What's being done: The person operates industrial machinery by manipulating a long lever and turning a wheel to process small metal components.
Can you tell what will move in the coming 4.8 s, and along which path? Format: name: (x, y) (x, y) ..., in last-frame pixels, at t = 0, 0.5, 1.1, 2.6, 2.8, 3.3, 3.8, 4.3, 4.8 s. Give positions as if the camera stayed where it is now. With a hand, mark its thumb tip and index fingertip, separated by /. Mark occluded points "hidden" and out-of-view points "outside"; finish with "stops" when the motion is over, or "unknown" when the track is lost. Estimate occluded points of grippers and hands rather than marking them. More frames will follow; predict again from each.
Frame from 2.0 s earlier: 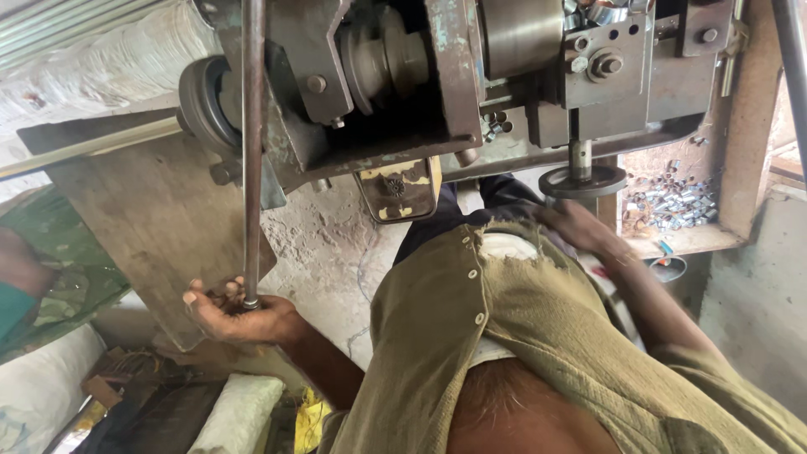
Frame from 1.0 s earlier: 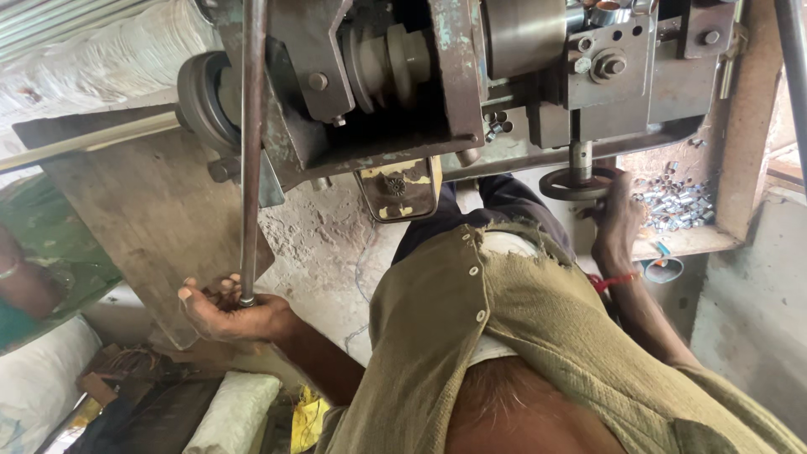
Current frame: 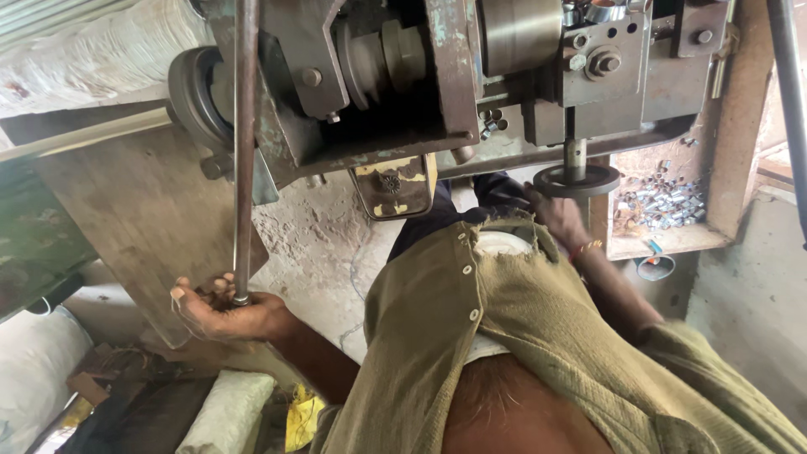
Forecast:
left hand: (212, 289)/(175, 294) (223, 289)/(185, 304) (199, 287)/(171, 295) (208, 281)/(171, 293) (214, 283)/(176, 297) (203, 289)/(167, 296) (186, 296)/(174, 286) (208, 281)/(171, 292) (210, 278)/(177, 290)
right hand: (531, 188)/(535, 201) (556, 184)/(548, 184) (553, 196)/(547, 192) (600, 190)/(585, 195) (539, 209)/(539, 213) (569, 206)/(562, 201) (630, 175)/(592, 184) (656, 164)/(603, 183) (536, 191)/(531, 202)

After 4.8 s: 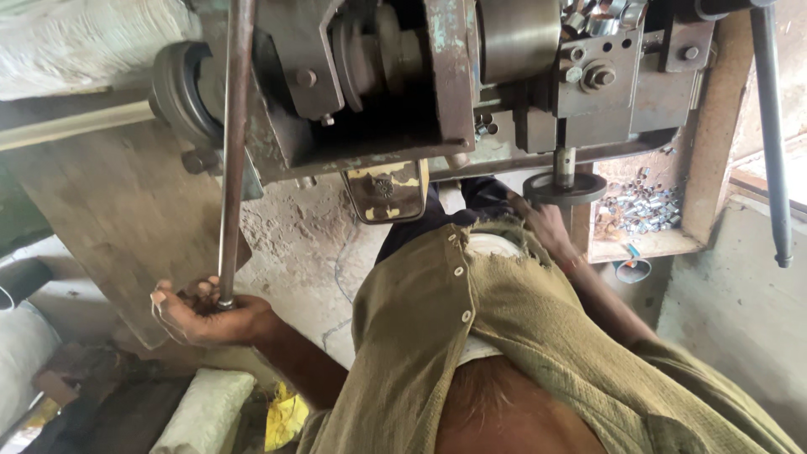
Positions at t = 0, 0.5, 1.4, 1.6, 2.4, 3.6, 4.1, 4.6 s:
left hand: (195, 281)/(159, 294) (210, 287)/(172, 303) (205, 281)/(156, 298) (195, 287)/(159, 300) (197, 290)/(158, 303) (190, 286)/(150, 300) (195, 287)/(158, 301) (200, 287)/(156, 301)
right hand: (525, 194)/(520, 204) (534, 201)/(526, 197) (593, 187)/(563, 208) (630, 174)/(586, 174) (553, 199)/(538, 213) (556, 191)/(551, 187) (635, 173)/(587, 187) (638, 169)/(588, 186)

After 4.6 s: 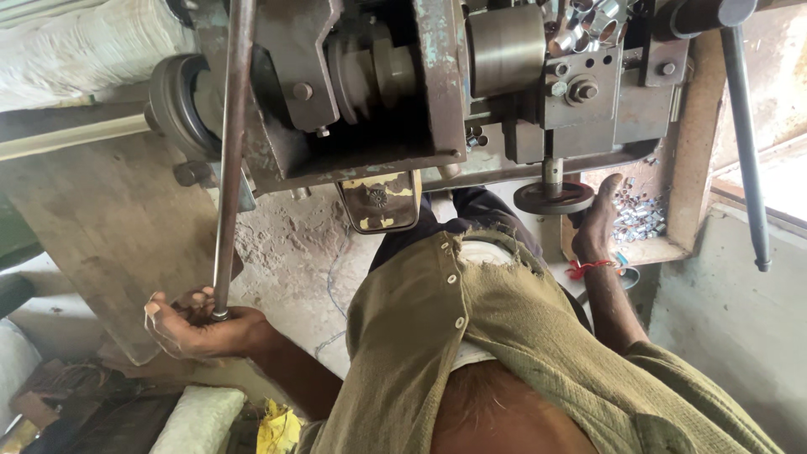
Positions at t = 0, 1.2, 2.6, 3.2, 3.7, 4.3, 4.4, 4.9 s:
right hand: (622, 178)/(575, 194) (513, 208)/(512, 213) (605, 188)/(570, 209) (520, 225)/(517, 240) (527, 219)/(521, 221) (612, 186)/(574, 189) (620, 186)/(575, 188) (622, 181)/(573, 193)

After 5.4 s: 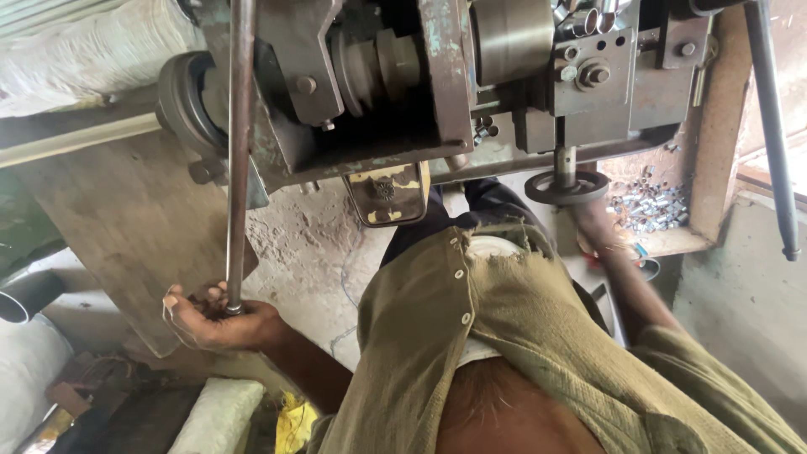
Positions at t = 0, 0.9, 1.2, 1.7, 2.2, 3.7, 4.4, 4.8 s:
left hand: (211, 288)/(172, 300) (198, 290)/(159, 297) (210, 283)/(165, 300) (211, 281)/(165, 300) (213, 285)/(173, 301) (212, 283)/(160, 302) (190, 300)/(160, 298) (206, 283)/(163, 299)
right hand: (561, 189)/(553, 192) (579, 198)/(571, 193) (577, 192)/(555, 201) (639, 176)/(589, 196) (587, 190)/(566, 209) (596, 187)/(566, 202) (635, 176)/(589, 203) (636, 175)/(581, 184)

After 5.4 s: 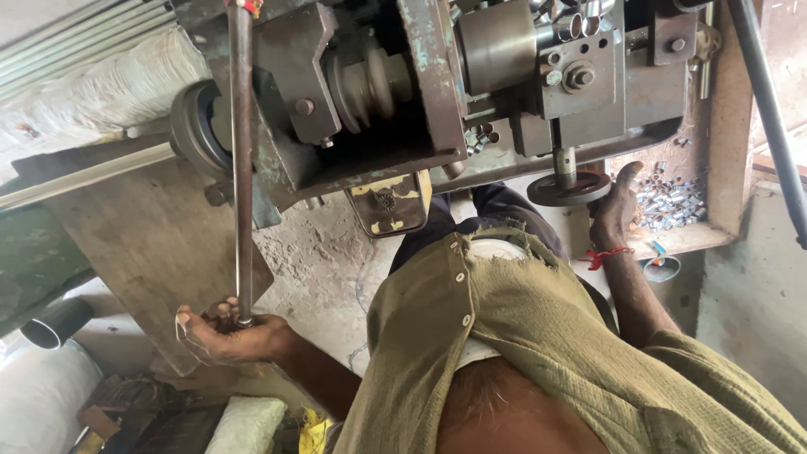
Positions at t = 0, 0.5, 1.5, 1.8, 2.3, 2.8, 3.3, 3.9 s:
left hand: (201, 317)/(164, 322) (188, 318)/(192, 301) (183, 313)/(186, 298) (185, 315)/(191, 301) (184, 316)/(187, 305) (230, 301)/(188, 314) (220, 309)/(191, 312) (186, 312)/(179, 304)
right hand: (642, 167)/(596, 191) (614, 170)/(588, 205) (587, 214)/(581, 222) (524, 200)/(532, 201) (573, 213)/(562, 219) (600, 190)/(590, 192) (625, 174)/(590, 195) (558, 185)/(552, 196)

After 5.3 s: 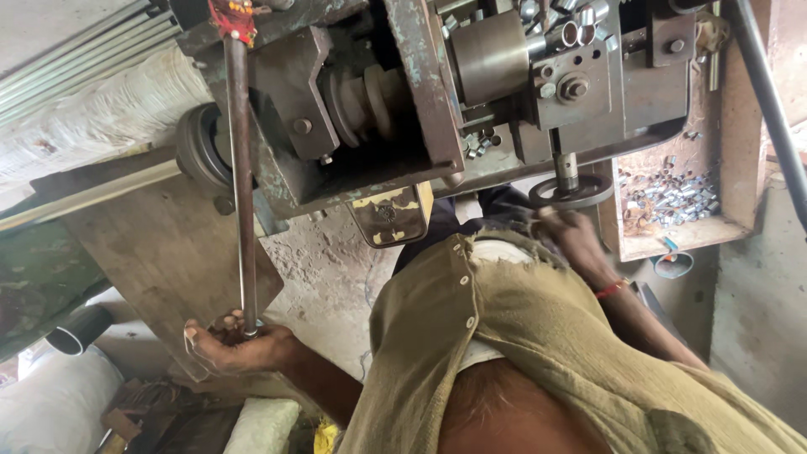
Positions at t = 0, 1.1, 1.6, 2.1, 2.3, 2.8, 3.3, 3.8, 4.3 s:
left hand: (197, 335)/(181, 330) (225, 323)/(198, 330) (227, 317)/(189, 333) (248, 319)/(212, 335) (227, 321)/(195, 337) (222, 317)/(187, 331) (225, 315)/(188, 332) (232, 319)/(190, 335) (232, 315)/(192, 334)
right hand: (549, 210)/(545, 222) (643, 170)/(599, 203) (561, 196)/(557, 204) (578, 197)/(570, 192) (535, 209)/(530, 215) (563, 206)/(550, 214) (641, 175)/(596, 199) (609, 188)/(581, 208) (572, 230)/(558, 230)

